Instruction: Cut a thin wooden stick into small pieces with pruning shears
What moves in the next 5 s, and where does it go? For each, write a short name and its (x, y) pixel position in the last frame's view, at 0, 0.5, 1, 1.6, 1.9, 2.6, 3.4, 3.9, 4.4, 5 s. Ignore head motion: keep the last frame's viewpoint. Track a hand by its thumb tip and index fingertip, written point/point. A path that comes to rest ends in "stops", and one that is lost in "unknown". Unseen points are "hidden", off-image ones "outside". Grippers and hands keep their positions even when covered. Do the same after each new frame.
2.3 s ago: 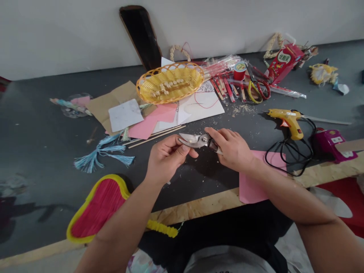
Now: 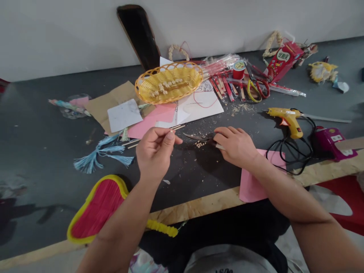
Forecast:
pruning shears with red and cream handles: (212, 141) (210, 141) (211, 141) (234, 120) (235, 112) (208, 136) (207, 140) (207, 140) (208, 144) (207, 140)
short thin wooden stick: (173, 131) (189, 141) (181, 136) (179, 132) (180, 131) (186, 139) (189, 144) (189, 145) (189, 149) (189, 144)
left hand: (176, 132)/(176, 135) (188, 142)/(191, 142) (182, 136)/(184, 135) (182, 133)/(183, 134) (184, 134)/(183, 133) (189, 140)/(190, 144) (192, 144)/(192, 147) (192, 145)/(194, 150) (197, 149)/(191, 154) (192, 144)/(190, 148)
right hand: (221, 144)/(215, 141) (214, 150)/(215, 145) (213, 148)/(216, 144) (227, 127)/(231, 126) (225, 134)/(222, 125) (218, 145)/(211, 140) (215, 147)/(207, 126) (217, 145)/(205, 129) (219, 150)/(204, 132) (217, 145)/(206, 127)

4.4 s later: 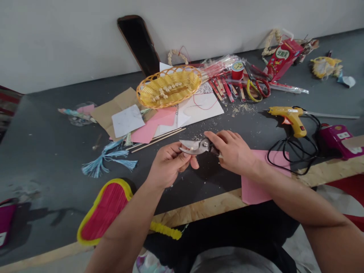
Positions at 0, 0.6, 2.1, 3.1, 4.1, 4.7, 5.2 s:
pruning shears with red and cream handles: (209, 146) (208, 142) (209, 141) (209, 143) (208, 145) (210, 144) (216, 133)
short thin wooden stick: (189, 152) (189, 147) (190, 146) (189, 147) (187, 151) (189, 149) (186, 141)
left hand: (197, 152)/(192, 157) (192, 147)/(190, 150) (194, 148)/(192, 150) (194, 148)/(193, 150) (192, 152)/(188, 156) (192, 149)/(191, 155) (188, 142)/(187, 145)
right hand: (220, 151)/(205, 134) (218, 146)/(206, 129) (219, 147)/(207, 129) (220, 149)/(207, 134) (220, 153)/(206, 132) (223, 152)/(209, 138) (221, 141)/(215, 123)

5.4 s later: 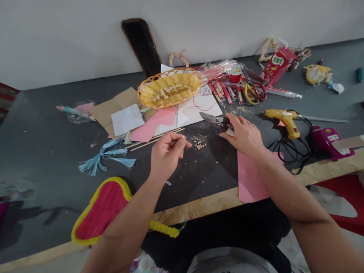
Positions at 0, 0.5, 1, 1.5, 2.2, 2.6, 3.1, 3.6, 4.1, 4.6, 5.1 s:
pruning shears with red and cream handles: (225, 122) (230, 128) stops
short thin wooden stick: (184, 137) (180, 133) (178, 133) (178, 132) (188, 135) (193, 139) (185, 137) (185, 140) (184, 139) (181, 133) (180, 134)
left hand: (186, 138)/(184, 140) (181, 135)/(181, 137) (178, 135)/(180, 137) (178, 134)/(180, 135) (189, 137)/(192, 136) (192, 142)/(197, 142) (182, 138)/(187, 138) (181, 141)/(186, 140) (182, 139)/(187, 139) (179, 133)/(184, 134) (178, 134)/(183, 135)
right hand: (222, 133)/(225, 116) (214, 122)/(203, 113) (187, 111)/(184, 105) (193, 116)/(188, 117) (214, 141)/(201, 139) (214, 139)/(203, 141) (214, 140)/(206, 142) (213, 139)/(206, 135) (210, 139)/(202, 136) (203, 134)/(199, 134) (197, 136)/(196, 138)

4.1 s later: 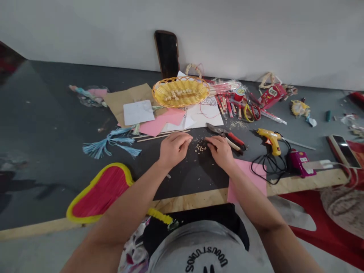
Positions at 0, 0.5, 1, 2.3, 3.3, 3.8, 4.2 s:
pruning shears with red and cream handles: (226, 137) (226, 137) (226, 137) (226, 137) (226, 137) (226, 136) (234, 124)
short thin wooden stick: (191, 140) (189, 134) (188, 135) (185, 132) (195, 134) (191, 137) (187, 134)
left hand: (189, 139)/(192, 140) (188, 134)/(191, 135) (187, 135)/(190, 136) (183, 133)/(186, 135) (193, 137)/(196, 133) (193, 140)/(193, 137) (189, 136)/(189, 134)
right hand: (210, 144)/(203, 140) (205, 138)/(201, 137) (199, 139)/(198, 141) (205, 135)/(201, 136) (261, 174)/(256, 164) (226, 143)/(227, 139) (228, 133)/(228, 133)

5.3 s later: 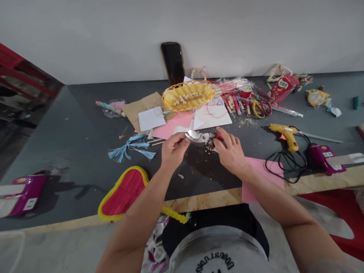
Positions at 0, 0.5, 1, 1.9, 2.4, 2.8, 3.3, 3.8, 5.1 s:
short thin wooden stick: (188, 139) (187, 138) (189, 136) (193, 141) (194, 142) (194, 141) (194, 143) stops
left hand: (192, 138)/(192, 138) (192, 140)/(193, 141) (192, 138)/(193, 138) (196, 139)/(197, 144) (198, 141)/(199, 148) (198, 141)/(199, 145) (197, 141)/(198, 150) (199, 141)/(197, 145) (200, 143)/(196, 146)
right hand: (219, 146)/(211, 140) (219, 147)/(212, 144) (222, 147)/(214, 140) (219, 146)/(212, 139) (218, 151)/(213, 133) (219, 149)/(213, 133) stops

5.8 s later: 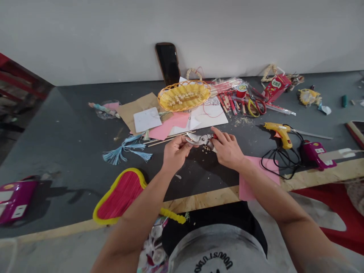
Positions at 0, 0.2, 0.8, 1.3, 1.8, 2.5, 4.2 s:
pruning shears with red and cream handles: (209, 140) (209, 140) (208, 140) (209, 141) (209, 142) (208, 143) (223, 135)
short thin wooden stick: (189, 143) (190, 143) (193, 144) (194, 143) (193, 147) (193, 146) (176, 131)
left hand: (195, 142)/(194, 144) (195, 141)/(193, 144) (198, 143)/(196, 146) (198, 143)/(197, 145) (199, 146)/(196, 149) (198, 144)/(197, 149) (179, 134)/(180, 131)
right hand: (216, 149)/(211, 141) (216, 148)/(210, 141) (215, 149)/(210, 143) (216, 149)/(211, 146) (218, 150)/(210, 144) (219, 151)/(207, 136) (181, 118)/(176, 114)

